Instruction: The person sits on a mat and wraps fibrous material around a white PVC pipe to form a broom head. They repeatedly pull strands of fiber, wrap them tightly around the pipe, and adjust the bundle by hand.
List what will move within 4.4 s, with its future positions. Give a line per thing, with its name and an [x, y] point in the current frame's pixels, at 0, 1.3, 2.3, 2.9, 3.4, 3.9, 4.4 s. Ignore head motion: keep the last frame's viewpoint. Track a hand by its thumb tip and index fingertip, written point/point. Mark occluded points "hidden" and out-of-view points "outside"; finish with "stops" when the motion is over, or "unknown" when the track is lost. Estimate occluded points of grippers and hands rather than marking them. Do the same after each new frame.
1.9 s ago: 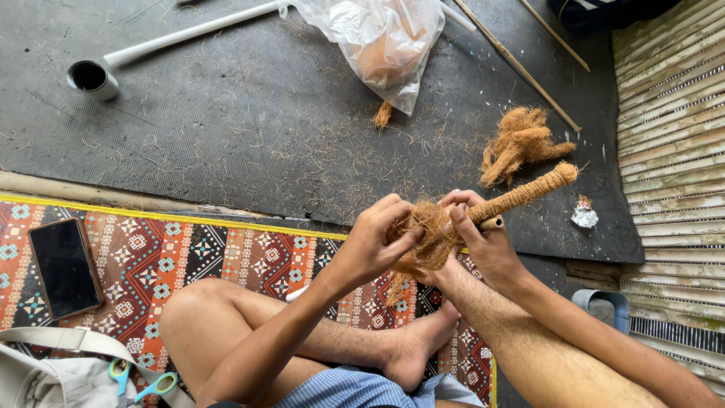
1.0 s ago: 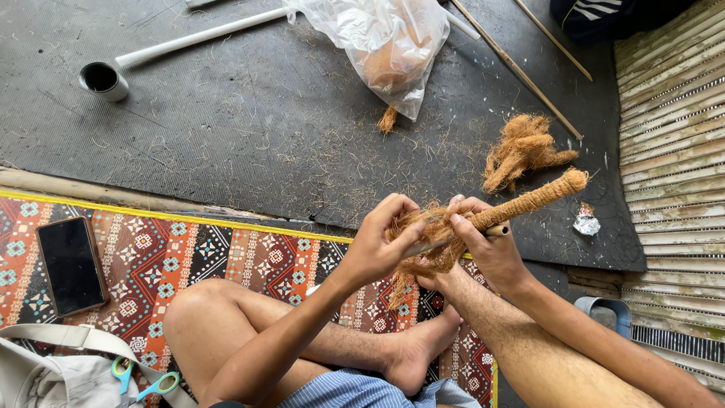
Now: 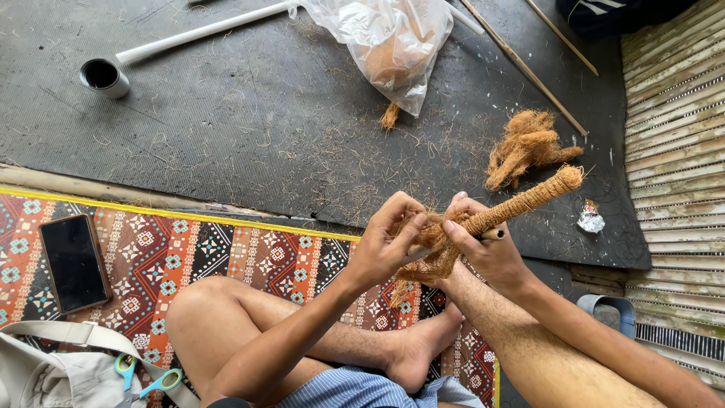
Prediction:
left hand: [425, 219]/[424, 220] [412, 217]/[409, 205] [423, 227]/[420, 215] [435, 236]/[427, 225] [433, 238]/[427, 226] [434, 233]/[427, 223] [439, 237]/[430, 225]
right hand: [446, 226]/[446, 230] [456, 224]/[445, 222] [452, 216]/[443, 221] [448, 224]/[437, 228] [453, 222]/[440, 210] [454, 223]/[439, 214] [460, 231]/[442, 222]

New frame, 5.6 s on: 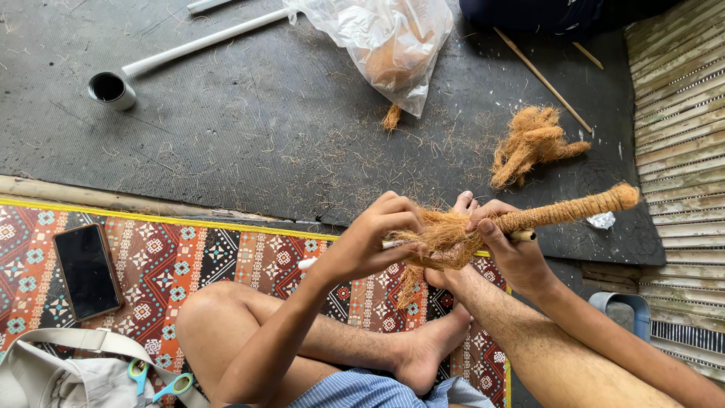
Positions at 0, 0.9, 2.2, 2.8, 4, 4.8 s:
white PVC pipe wrapped in coconut fiber: [481, 228] [483, 235] [463, 226] [463, 227] [463, 231] [457, 261]
short bamboo thread spool: [522, 236] [523, 251] [504, 232] [503, 233] [505, 233] [497, 275]
small tuft of coconut fiber: [415, 230] hidden hidden hidden [366, 190] [362, 224]
left hand: [421, 255]/[419, 239] [443, 256]/[442, 198] [441, 243]/[443, 230] [446, 245]/[444, 210] [361, 175]/[368, 163] [336, 200]/[360, 207]
right hand: [482, 222]/[472, 228] [479, 238]/[470, 235] [467, 220]/[454, 231] [466, 223]/[454, 218] [467, 222]/[453, 220] [448, 261]/[443, 231]

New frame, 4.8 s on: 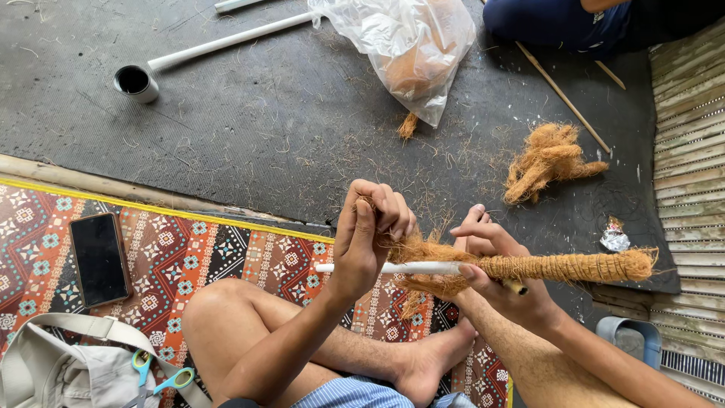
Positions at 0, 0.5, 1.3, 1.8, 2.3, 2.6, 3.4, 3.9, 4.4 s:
white PVC pipe wrapped in coconut fiber: [473, 269] [473, 266] [469, 272] [464, 277] [470, 274] [479, 253] [476, 254] [489, 233] [483, 230]
short bamboo thread spool: [514, 286] [511, 282] hidden hidden [510, 314] [527, 289] [528, 280] [541, 252] [534, 244]
small tuft of coconut fiber: [385, 227] [398, 229] [412, 262] [423, 275] [431, 265] [437, 261] [434, 239] [336, 184] [331, 187]
left hand: [361, 201]/[383, 209] [383, 211]/[403, 213] [399, 267]/[416, 251] [402, 269]/[431, 260] [437, 268]/[444, 252] [457, 274]/[457, 254] [455, 259]/[447, 229] [319, 157]/[329, 158] [473, 250]/[462, 236]
right hand: [465, 268]/[461, 238] [460, 268]/[454, 250] [465, 308]/[457, 296] [445, 301]/[466, 305] [454, 289]/[464, 274] [482, 271]/[493, 238] [480, 252]/[480, 246] [498, 225]/[498, 227] [493, 219]/[494, 220]

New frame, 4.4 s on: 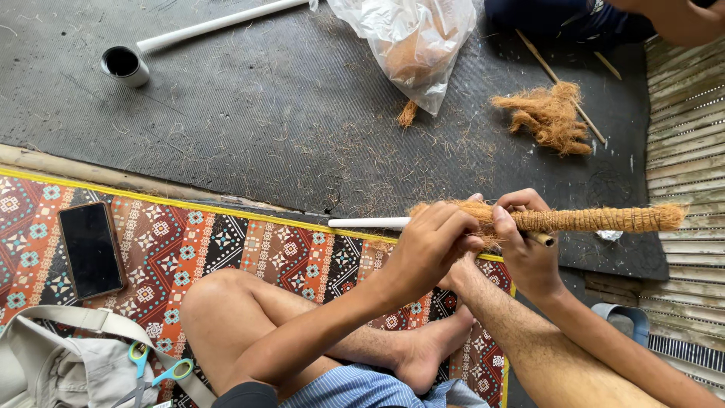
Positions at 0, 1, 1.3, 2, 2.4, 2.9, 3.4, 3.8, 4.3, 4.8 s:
white PVC pipe wrapped in coconut fiber: [489, 223] [485, 200] [480, 197] [496, 211] [499, 211] [503, 212] [502, 214] [504, 216] [508, 214] [519, 221]
short bamboo thread spool: [540, 238] [533, 198] [520, 194] [525, 210] [530, 210] [532, 217] [533, 220] [535, 221] [542, 222] [554, 233]
small tuft of coconut fiber: [332, 177] [326, 180] [307, 192] stops
left hand: [479, 243]/[468, 230] [326, 164]/[320, 168] [461, 224]/[455, 182] [487, 224]/[478, 217] [489, 222]/[493, 205] [501, 221]/[494, 214] [495, 217]/[489, 213] [508, 225]/[500, 220] [503, 228]/[502, 222] [512, 232]/[507, 228]
right hand: [499, 211]/[499, 213] [500, 184]/[500, 192] [489, 187]/[484, 195] [496, 196]/[498, 208] [502, 197]/[497, 204] [502, 198]/[503, 209] [503, 200]/[503, 211] [505, 200]/[505, 212] [509, 201]/[507, 214] [521, 206]/[514, 216]

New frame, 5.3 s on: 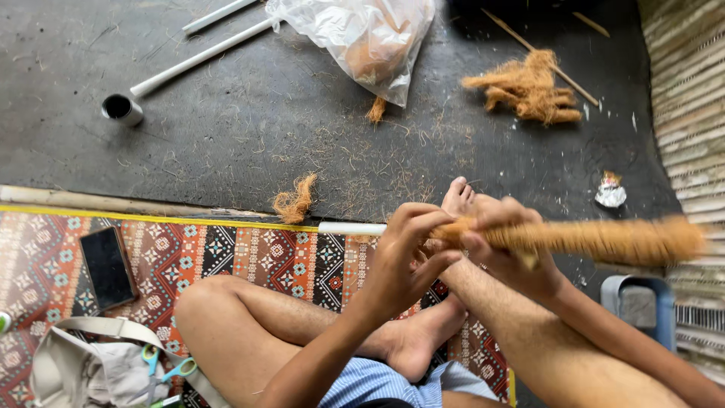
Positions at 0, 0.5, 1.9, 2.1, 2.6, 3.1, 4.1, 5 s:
white PVC pipe wrapped in coconut fiber: [470, 233] [422, 264] [412, 240] [416, 235] [434, 202] [436, 199] [430, 203] [434, 205]
short bamboo thread spool: [528, 257] hidden hidden [470, 274] [499, 213] [493, 205] [470, 201] [479, 199]
left hand: [455, 247]/[448, 218] [406, 281]/[418, 243] [380, 237]/[373, 216] [378, 211]/[373, 190] [419, 229]/[415, 199] [417, 211]/[415, 188] [419, 220]/[411, 211] [435, 219]/[424, 201]
right hand: [466, 240]/[476, 226] [417, 292]/[440, 295] [415, 255]/[418, 244] [419, 243]/[428, 229] [451, 193]/[463, 191] [450, 188]/[459, 187] [428, 199]/[437, 198] [439, 192]/[448, 193]

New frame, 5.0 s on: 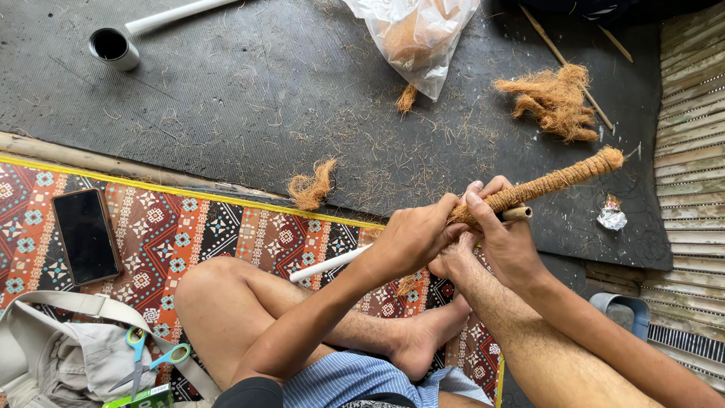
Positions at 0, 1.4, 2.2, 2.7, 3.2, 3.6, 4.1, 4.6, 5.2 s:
white PVC pipe wrapped in coconut fiber: [467, 212] [443, 188] [443, 227] [409, 264] [453, 284] [454, 271] [464, 200] [460, 203] [454, 197]
short bamboo thread spool: [517, 213] [463, 246] [450, 251] [449, 250] [460, 237] [474, 224] hidden hidden hidden
left hand: [467, 227]/[455, 205] [444, 193]/[431, 190] [450, 232]/[448, 235] [452, 264]/[453, 261] [472, 292]/[463, 283] [465, 285]/[453, 270] [453, 204]/[462, 210] [448, 200]/[465, 210] [451, 211]/[463, 207]
right hand: [474, 198]/[482, 201] [453, 244]/[457, 240] [445, 263]/[450, 246] [452, 268]/[446, 262] [461, 256]/[460, 263] [461, 244]/[467, 259] [490, 194]/[479, 199] [476, 196]/[465, 192] [469, 185]/[461, 191]

